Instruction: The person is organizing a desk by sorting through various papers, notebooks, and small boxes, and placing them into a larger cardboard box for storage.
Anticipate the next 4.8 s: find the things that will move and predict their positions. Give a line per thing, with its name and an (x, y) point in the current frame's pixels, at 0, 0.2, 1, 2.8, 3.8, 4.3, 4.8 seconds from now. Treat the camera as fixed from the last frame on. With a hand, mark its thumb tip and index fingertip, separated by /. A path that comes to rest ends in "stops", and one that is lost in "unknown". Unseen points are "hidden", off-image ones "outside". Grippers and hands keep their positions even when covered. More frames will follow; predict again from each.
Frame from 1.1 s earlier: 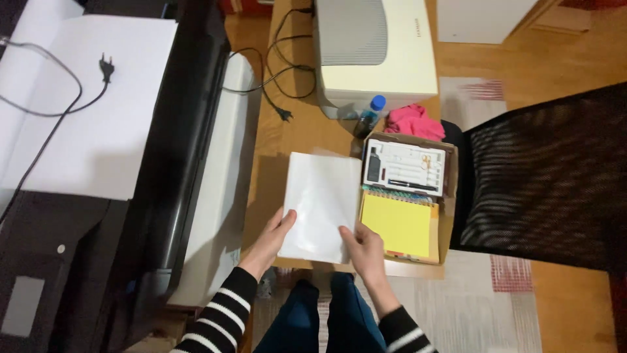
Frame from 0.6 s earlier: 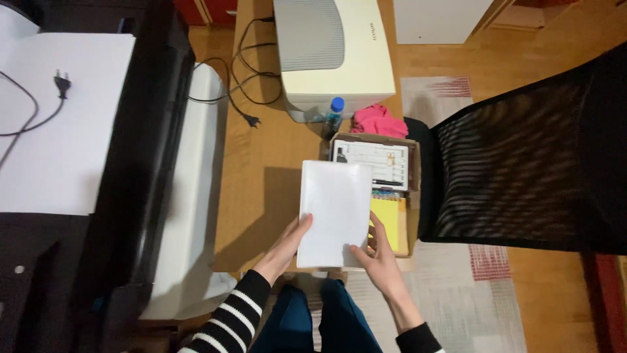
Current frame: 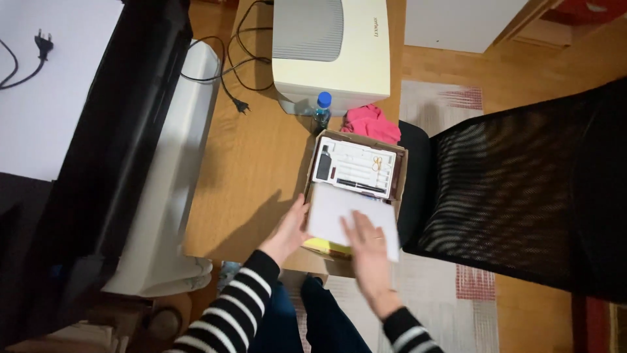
white paper stack in plastic sleeve: (353, 222) (345, 222) (342, 227) outside outside outside outside
open cardboard box of stationery: (357, 196) (357, 196) (350, 199) outside outside outside outside
left hand: (302, 194)/(313, 202) (305, 220)/(311, 207) (300, 204)/(292, 189) outside outside outside outside
right hand: (367, 254)/(343, 218) (347, 256)/(330, 225) (398, 203)/(402, 205) outside outside outside outside

